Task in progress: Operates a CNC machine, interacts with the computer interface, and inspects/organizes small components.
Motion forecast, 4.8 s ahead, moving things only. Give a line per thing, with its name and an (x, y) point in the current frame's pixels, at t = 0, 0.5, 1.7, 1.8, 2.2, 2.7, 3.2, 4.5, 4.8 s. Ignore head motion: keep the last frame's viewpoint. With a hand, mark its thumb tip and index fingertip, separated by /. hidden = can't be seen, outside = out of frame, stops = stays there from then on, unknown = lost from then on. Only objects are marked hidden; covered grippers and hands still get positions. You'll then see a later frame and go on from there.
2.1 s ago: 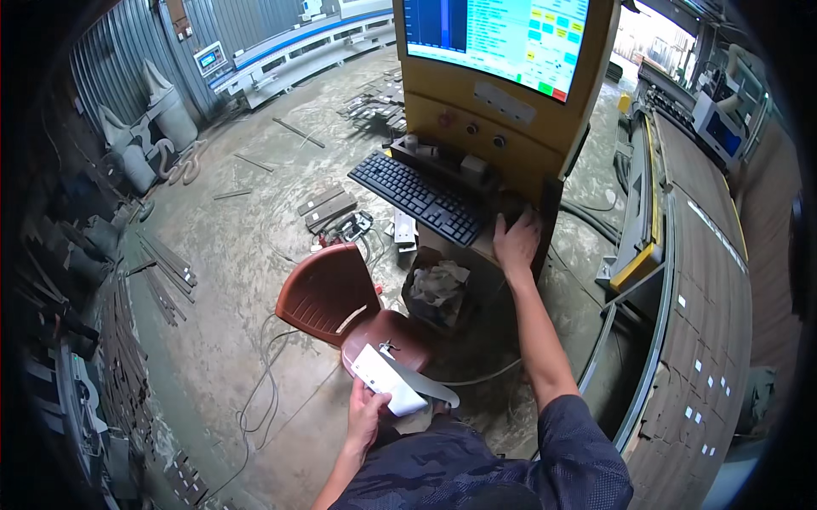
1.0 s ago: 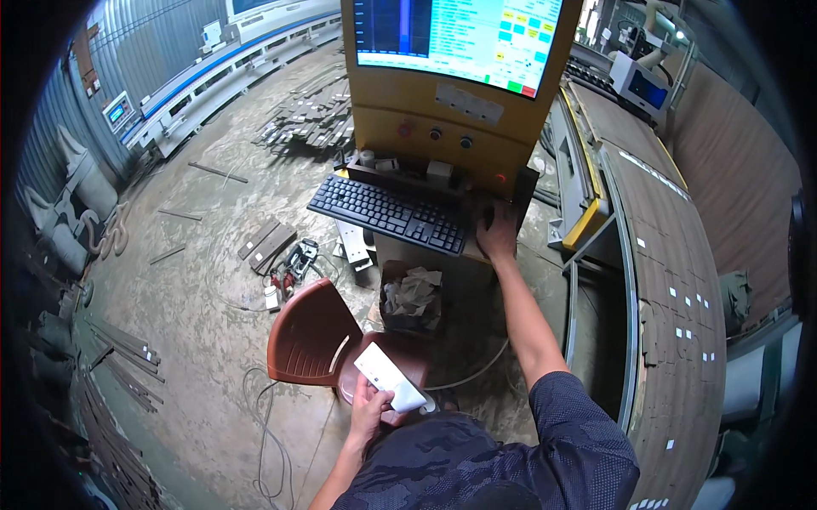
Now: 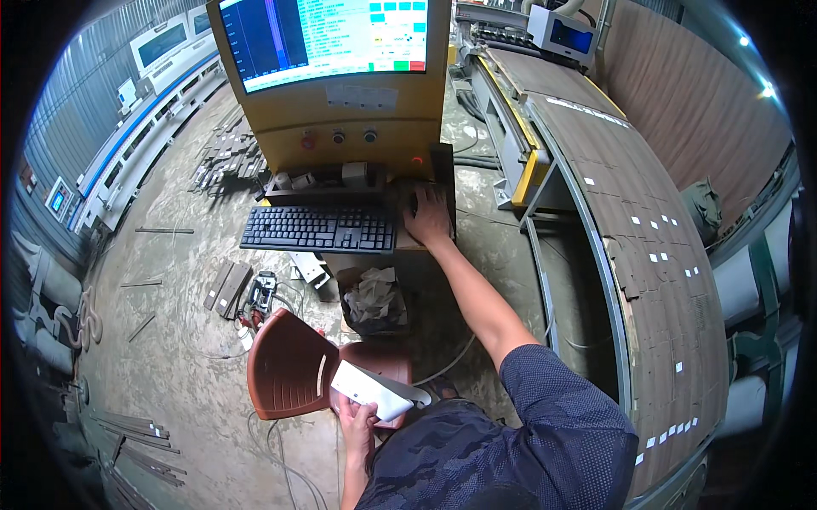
white label strip: (371, 391) (372, 394) (412, 418) (415, 419) (437, 418) (439, 421) (428, 426) (344, 383) (367, 398)
left hand: (372, 406)/(352, 382) (372, 407)/(353, 385) (413, 436)/(410, 418) (416, 441)/(413, 423) (445, 446)/(442, 430) (443, 445)/(435, 430) (430, 443)/(422, 420) (358, 395)/(307, 367) (351, 402)/(322, 382)
right hand: (405, 207)/(416, 188) (410, 208)/(419, 189) (402, 203)/(429, 183) (401, 201)/(432, 176) (401, 204)/(428, 182) (402, 208)/(426, 185) (403, 202)/(426, 179) (376, 373)/(374, 376) (385, 383)/(385, 381)

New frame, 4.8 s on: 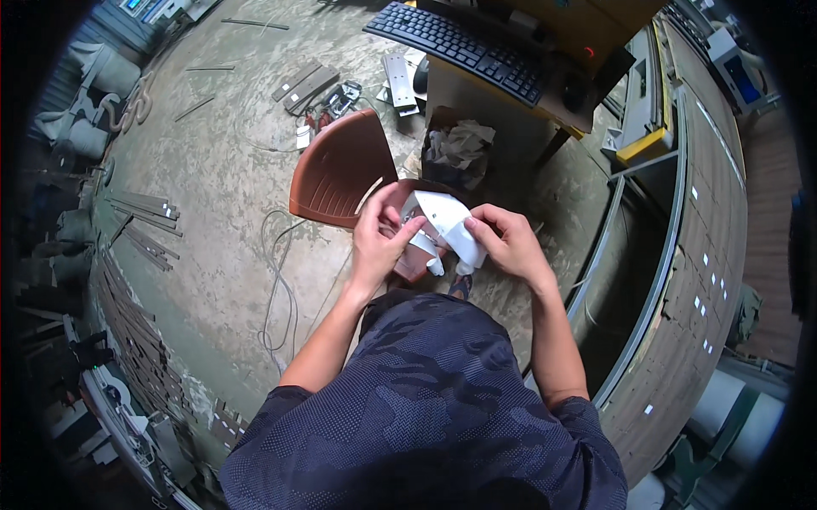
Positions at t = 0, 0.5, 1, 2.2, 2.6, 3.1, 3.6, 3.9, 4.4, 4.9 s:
white label strip: (444, 226) (432, 280) (403, 274) (384, 236) stops
white backing paper scrap: hidden hidden (417, 275) (474, 284) (457, 224) (445, 230) (442, 220) (451, 238) (457, 211) (469, 136)
left hand: (418, 224)/(397, 188) (435, 274)/(427, 263) (396, 251)/(397, 249) (451, 258)/(447, 246) (452, 221)/(460, 223) (424, 209)/(427, 203) (430, 215)/(427, 210) (448, 239)/(452, 240) (448, 217)/(447, 211) (457, 253)/(451, 238)
right hand: (473, 220)/(470, 219) (442, 267)/(448, 264) (416, 246)/(412, 250) (475, 278)/(478, 280) (465, 222)/(465, 213) (457, 234)/(453, 227) (443, 230)/(444, 231) (466, 225)/(464, 222) (463, 213)/(453, 223) (464, 146)/(465, 140)

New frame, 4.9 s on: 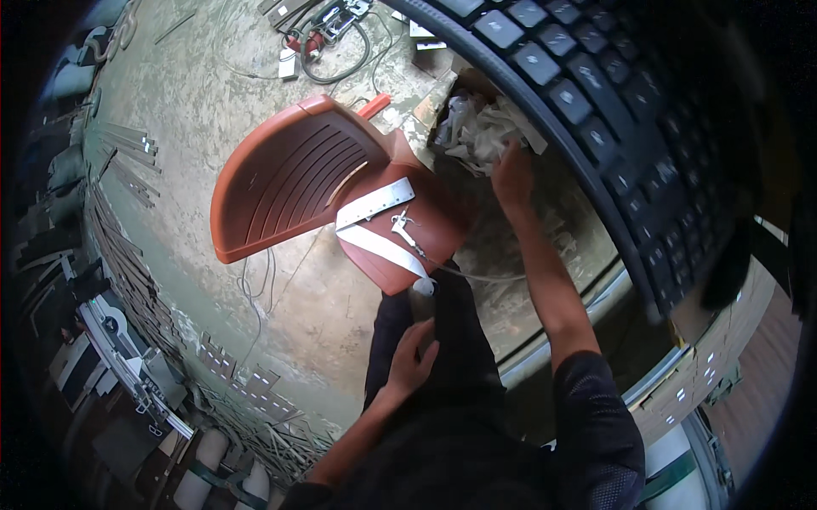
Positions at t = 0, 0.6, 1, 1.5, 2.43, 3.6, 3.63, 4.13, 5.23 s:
black computer mouse: (725, 274) (725, 274) (725, 274) (725, 274) (725, 274) (722, 186) (721, 182) (734, 246) (730, 255)
left hand: (435, 347)/(433, 325) (423, 357)/(418, 343) (362, 335)/(360, 327) (317, 331)/(313, 336) (332, 356)/(337, 358) (341, 366)/(343, 366) (341, 366)/(342, 367) (342, 359)/(342, 360) (337, 333)/(336, 334)
right hand: (495, 155)/(501, 144) (452, 151)/(461, 147) (478, 199)/(503, 179) (505, 426)/(519, 401) (478, 393)/(479, 371) (733, 211)/(761, 212) (732, 210)/(760, 210) (738, 285)/(769, 294) (463, 370)/(468, 368)

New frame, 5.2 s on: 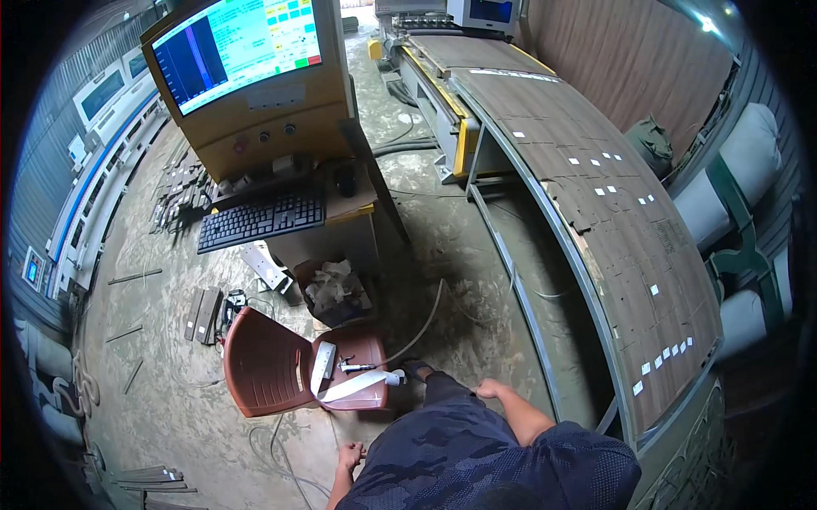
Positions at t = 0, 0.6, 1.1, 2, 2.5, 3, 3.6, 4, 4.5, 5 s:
left hand: (360, 440)/(363, 445) (359, 434)/(361, 440) (366, 441)/(367, 448) (368, 445)/(369, 450) (366, 462)/(367, 466) (370, 455)/(372, 460) (376, 422)/(376, 430) (422, 335)/(418, 340) (418, 342)/(409, 344) (437, 302)/(436, 302)
right hand: (470, 390)/(478, 389) (469, 381)/(477, 383) (464, 388)/(472, 393) (474, 399)/(483, 406) (453, 426)/(470, 431) (461, 417)/(468, 418) (491, 380)/(493, 379) (522, 341)/(524, 342) (529, 331)/(534, 336) (524, 281)/(531, 288)

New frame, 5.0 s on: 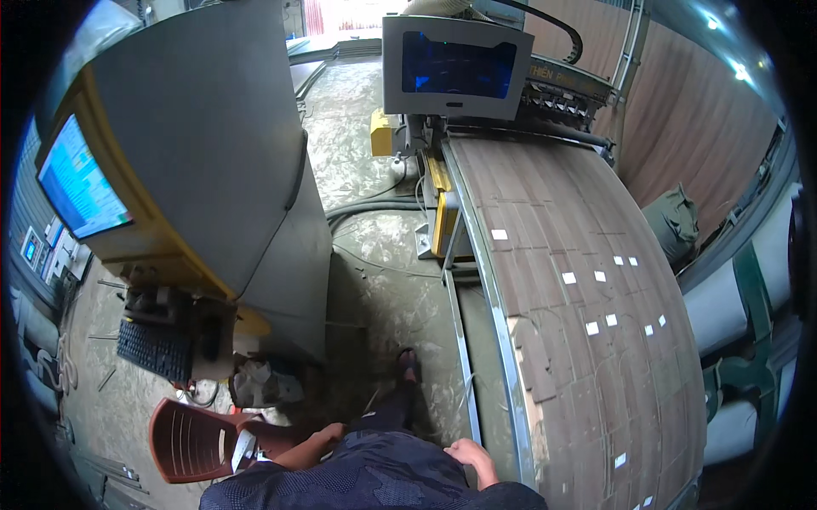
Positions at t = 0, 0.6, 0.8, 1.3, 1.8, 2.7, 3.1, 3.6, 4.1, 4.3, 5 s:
left hand: (348, 436)/(352, 432) (364, 310)/(362, 317) (369, 279)/(369, 289) (363, 204)/(366, 219) (424, 120)/(426, 134) (439, 111)/(446, 117) (439, 109)/(444, 116) (437, 111)/(443, 118) (438, 111)/(446, 120) (439, 113)/(447, 124) (457, 109)/(466, 130)
right hand: (443, 449)/(453, 454) (447, 266)/(452, 274) (442, 232)/(447, 243) (444, 118)/(449, 126) (444, 106)/(454, 112) (452, 107)/(455, 115) (454, 109)/(453, 116) (456, 103)/(454, 103) (458, 104)/(458, 104) (465, 105)/(464, 106) (512, 94)/(495, 91)

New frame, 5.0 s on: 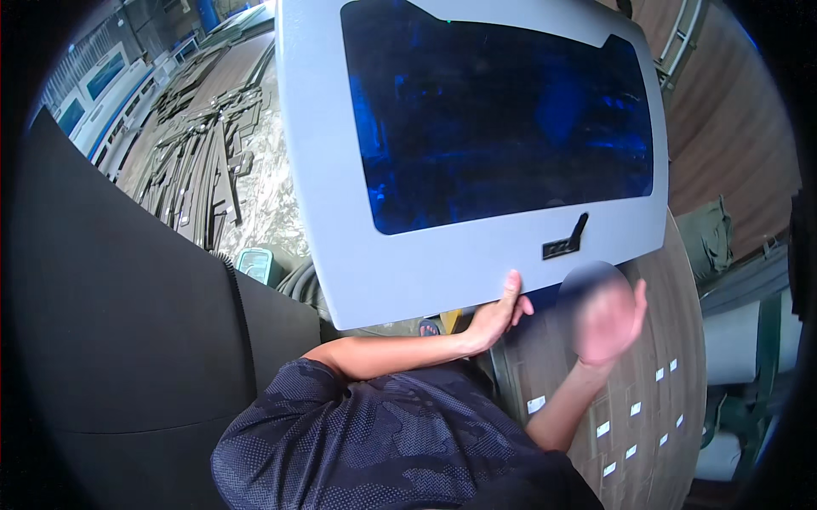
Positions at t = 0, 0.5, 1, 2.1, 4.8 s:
gray machine cover with blue window: (498, 134) (478, 222) (600, 445) (580, 476) (580, 476)
left hand: (512, 275)/(524, 316) (475, 337)/(486, 332) (462, 363)/(477, 349) (353, 505)/(352, 509) outside
right hand: (641, 283)/(616, 291) (562, 426)/(534, 436) (541, 466)/(520, 474) outside unknown

